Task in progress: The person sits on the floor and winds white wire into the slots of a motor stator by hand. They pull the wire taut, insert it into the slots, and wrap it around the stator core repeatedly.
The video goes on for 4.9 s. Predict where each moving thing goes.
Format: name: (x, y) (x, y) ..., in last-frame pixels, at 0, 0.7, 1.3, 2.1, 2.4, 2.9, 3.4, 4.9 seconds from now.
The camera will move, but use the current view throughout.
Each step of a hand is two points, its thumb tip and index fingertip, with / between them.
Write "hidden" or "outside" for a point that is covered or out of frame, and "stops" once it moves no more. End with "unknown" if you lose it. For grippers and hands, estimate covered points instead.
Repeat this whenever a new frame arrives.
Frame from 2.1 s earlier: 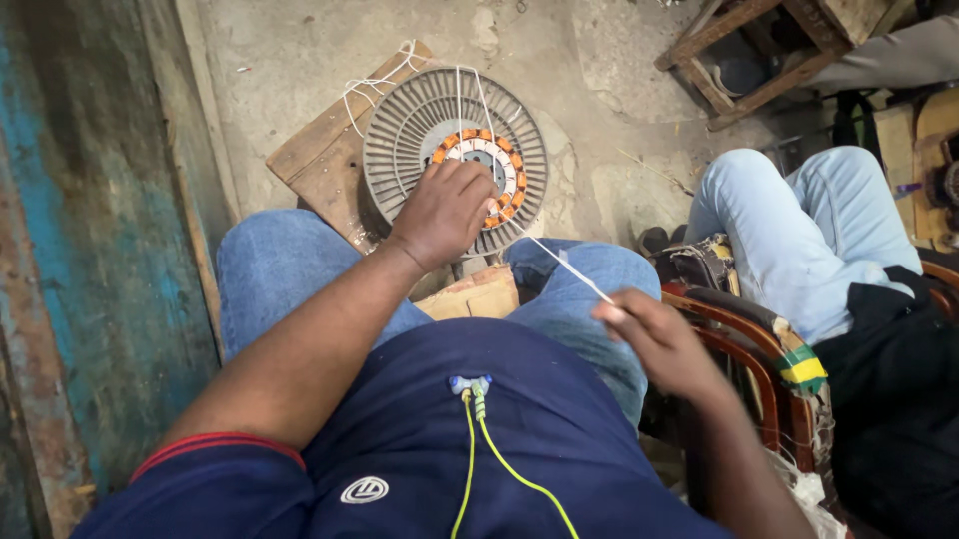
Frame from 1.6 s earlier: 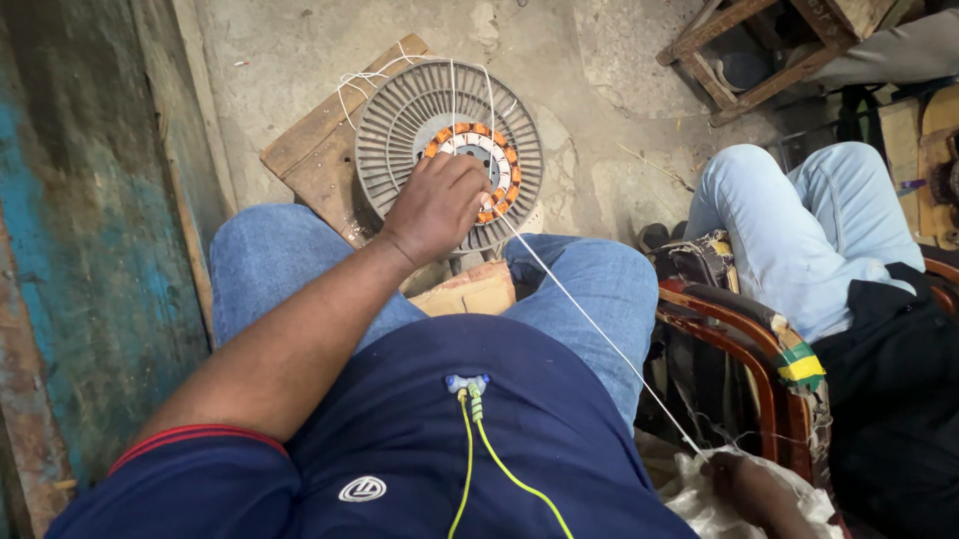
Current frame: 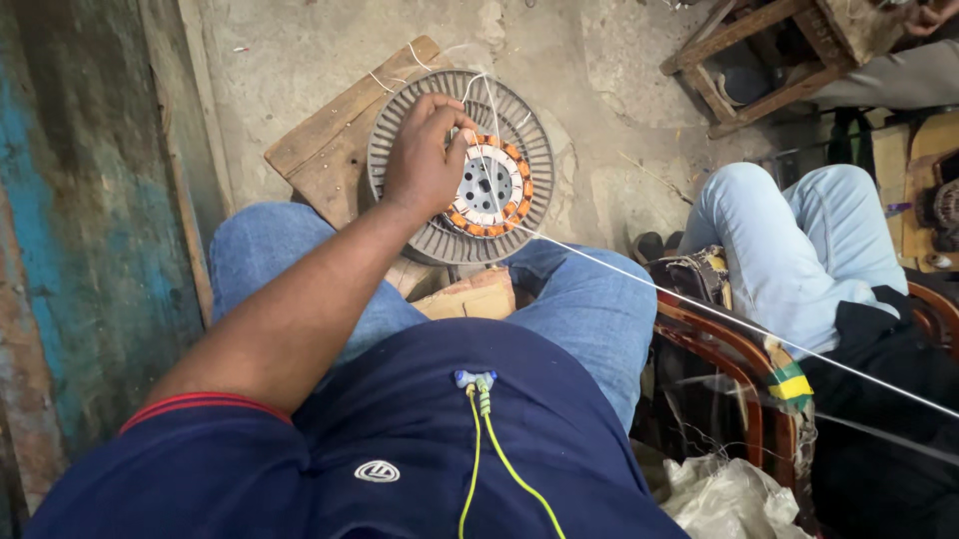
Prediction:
long white string: (577, 253) (587, 296) (595, 296) (579, 285) (547, 266) (510, 227) (541, 265) (546, 256)
left hand: (466, 138)/(466, 130) (460, 125)/(461, 118) (437, 123)/(439, 124) (435, 126)/(438, 125) (443, 124)/(443, 121) (456, 127)/(456, 123) (467, 130)/(464, 123) (471, 127)/(469, 121)

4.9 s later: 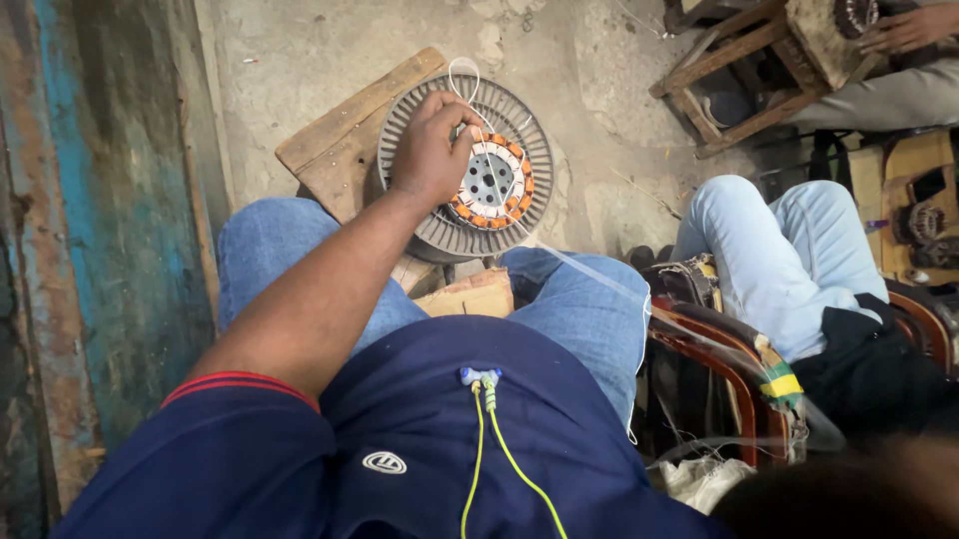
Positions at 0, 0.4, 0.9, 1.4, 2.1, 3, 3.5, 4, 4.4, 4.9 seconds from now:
long white string: (547, 250) (509, 216) (541, 232) (506, 212) (541, 255) (528, 270) (523, 271) (533, 288) (573, 268) (554, 277)
left hand: (474, 133)/(472, 128) (473, 134)/(472, 127) (471, 136)/(471, 128) (470, 135)/(471, 128) (473, 136)/(474, 133) (483, 228)/(486, 209) (487, 212)/(486, 201) (482, 204)/(482, 194) (480, 208)/(480, 192) (477, 227)/(484, 203)
right hand: (802, 392)/(841, 353) (524, 247)/(537, 231) (809, 339)/(854, 327) (510, 248)/(528, 218) (569, 281)/(566, 277) (562, 321)/(556, 315) (556, 323)/(548, 318) (590, 357)/(582, 357) (647, 322)/(639, 318) (638, 319)/(625, 315)

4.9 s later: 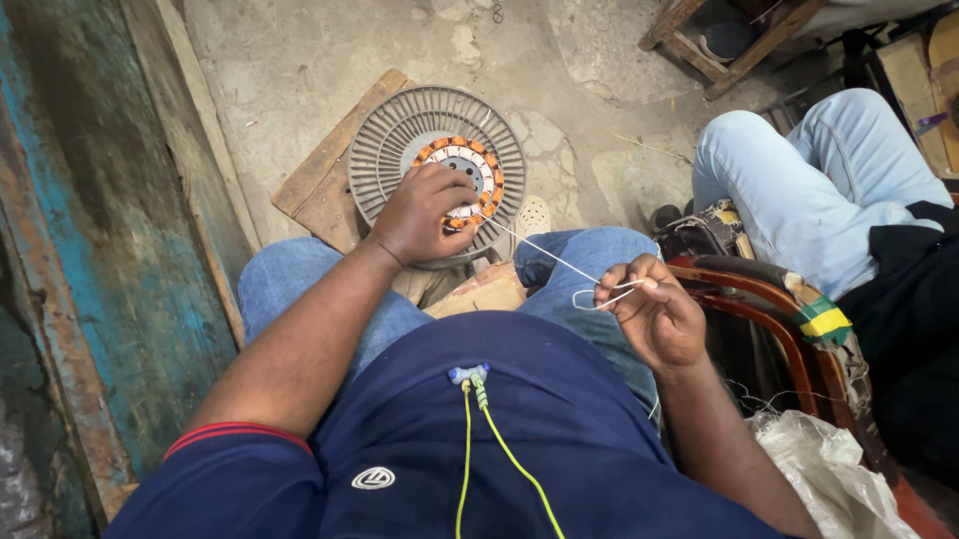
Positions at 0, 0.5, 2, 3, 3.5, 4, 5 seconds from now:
long white string: (556, 259) (548, 263) (526, 270) (506, 260) (498, 265) stops
left hand: (471, 227)/(472, 203) (480, 239)/(479, 202) (478, 221)/(461, 165) (460, 218)/(452, 204) stops
right hand: (650, 282)/(636, 281) (632, 313)/(621, 315) (593, 329)/(584, 330) (566, 335)/(558, 335) (553, 334)/(545, 335) stops

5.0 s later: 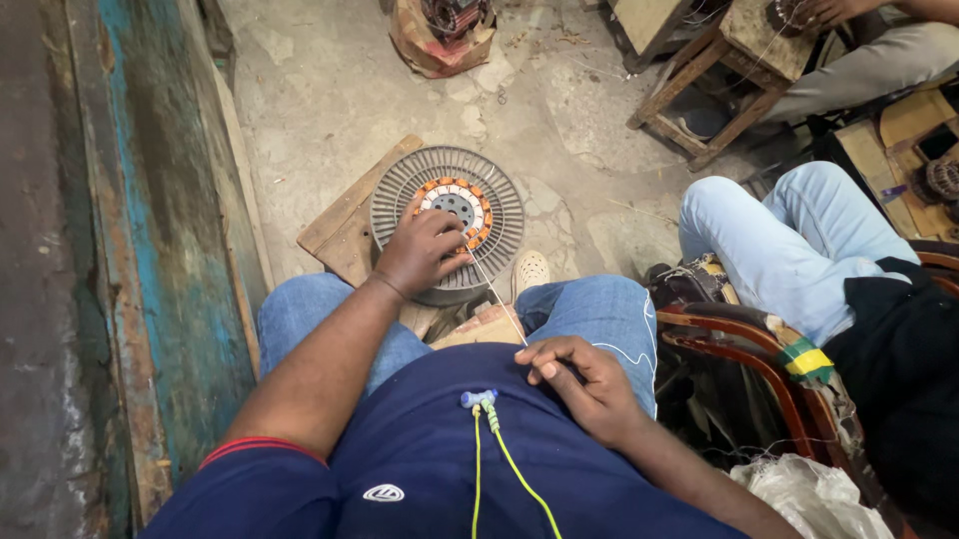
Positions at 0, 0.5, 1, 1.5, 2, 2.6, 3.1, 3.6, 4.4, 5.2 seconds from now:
long white string: (498, 298) (505, 293) (521, 297) (545, 199) (422, 86) (444, 218) (367, 185) (518, 272) (416, 195) (421, 208)
left hand: (468, 261)/(457, 244) (476, 260)/(464, 240) (484, 253)/(475, 236) (502, 81)/(494, 84) (337, 13)/(333, 15) (543, 316)/(571, 285) (275, 39)/(288, 10) (480, 229)/(490, 228) (384, 83)/(373, 33) (492, 292)/(508, 237)
right hand: (547, 366)/(540, 365) (562, 364)/(554, 361) (575, 359)/(567, 356) (595, 332)/(606, 308) (579, 334)/(570, 317) (557, 344)/(548, 314) (548, 349)/(540, 310) (549, 358)/(536, 324) (541, 361)/(530, 323) (536, 369)/(525, 332)

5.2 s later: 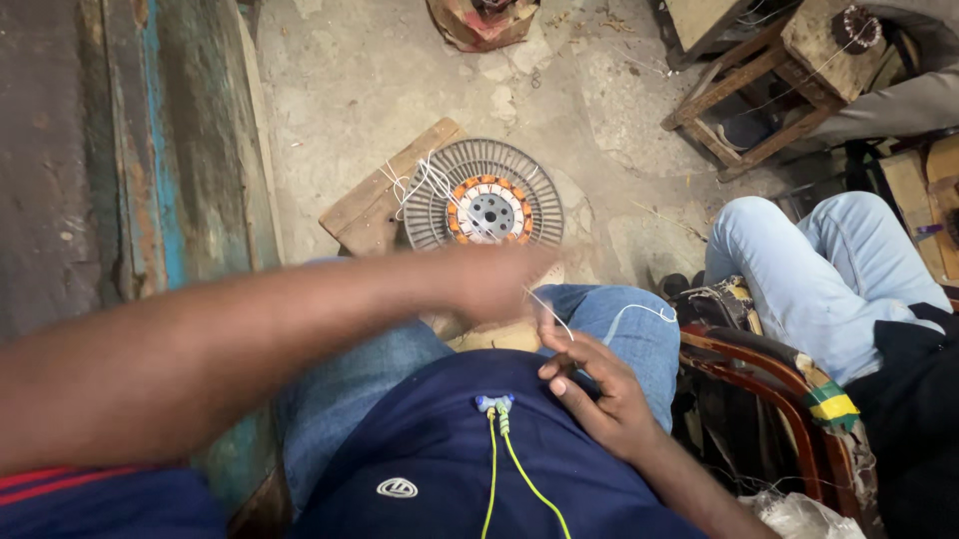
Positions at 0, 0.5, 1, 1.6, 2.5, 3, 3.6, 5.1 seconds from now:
long white string: (454, 202) (500, 243) (556, 273) (494, 132) (458, 203) (434, 187) (431, 183) (429, 178)
left hand: (519, 299)/(541, 241) (499, 196)/(507, 123) (534, 240)/(537, 232) (461, 82)/(451, 71) (475, 141)/(490, 118) (570, 337)/(569, 322) (562, 317)/(552, 302) (558, 230)/(539, 231)
right hand: (556, 383)/(548, 344) (559, 378)/(556, 334) (573, 375)/(564, 361) (603, 352)/(586, 345) (601, 330)/(597, 308) (587, 344)/(588, 320) (583, 341)/(577, 325) (566, 231)/(570, 224)

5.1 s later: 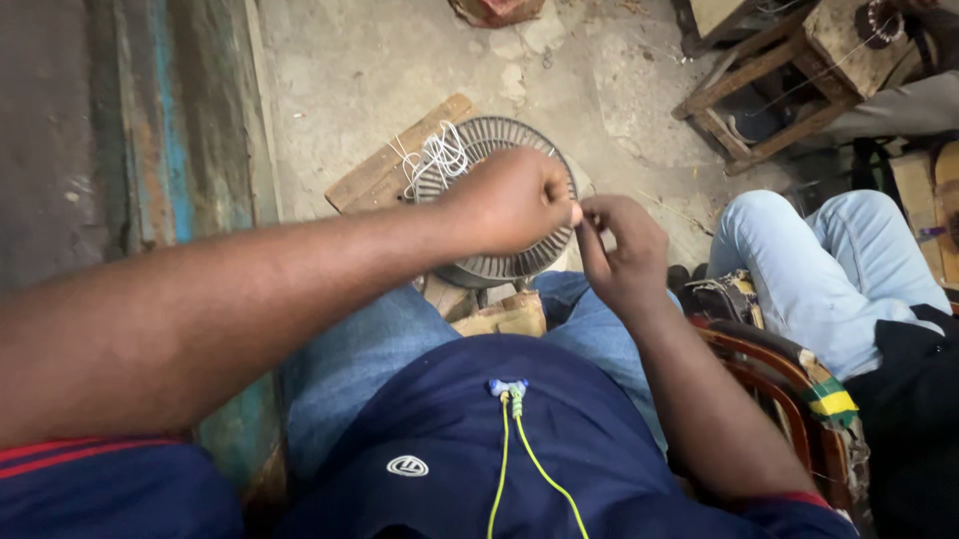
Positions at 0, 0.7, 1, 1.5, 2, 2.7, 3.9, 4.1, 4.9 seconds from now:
left hand: (573, 215)/(552, 215) (539, 213)/(531, 214) (533, 215)/(531, 211) (534, 211)/(529, 209) (534, 205)/(528, 206) (528, 203)/(527, 207) (532, 201)/(542, 200) stops
right hand: (579, 216)/(584, 209) (554, 196)/(552, 187) (547, 193)/(543, 184) (523, 197)/(513, 177) (534, 189)/(531, 174) (529, 200)/(534, 185) (535, 208)/(529, 182) (530, 207)/(527, 186) (537, 202)/(537, 188)

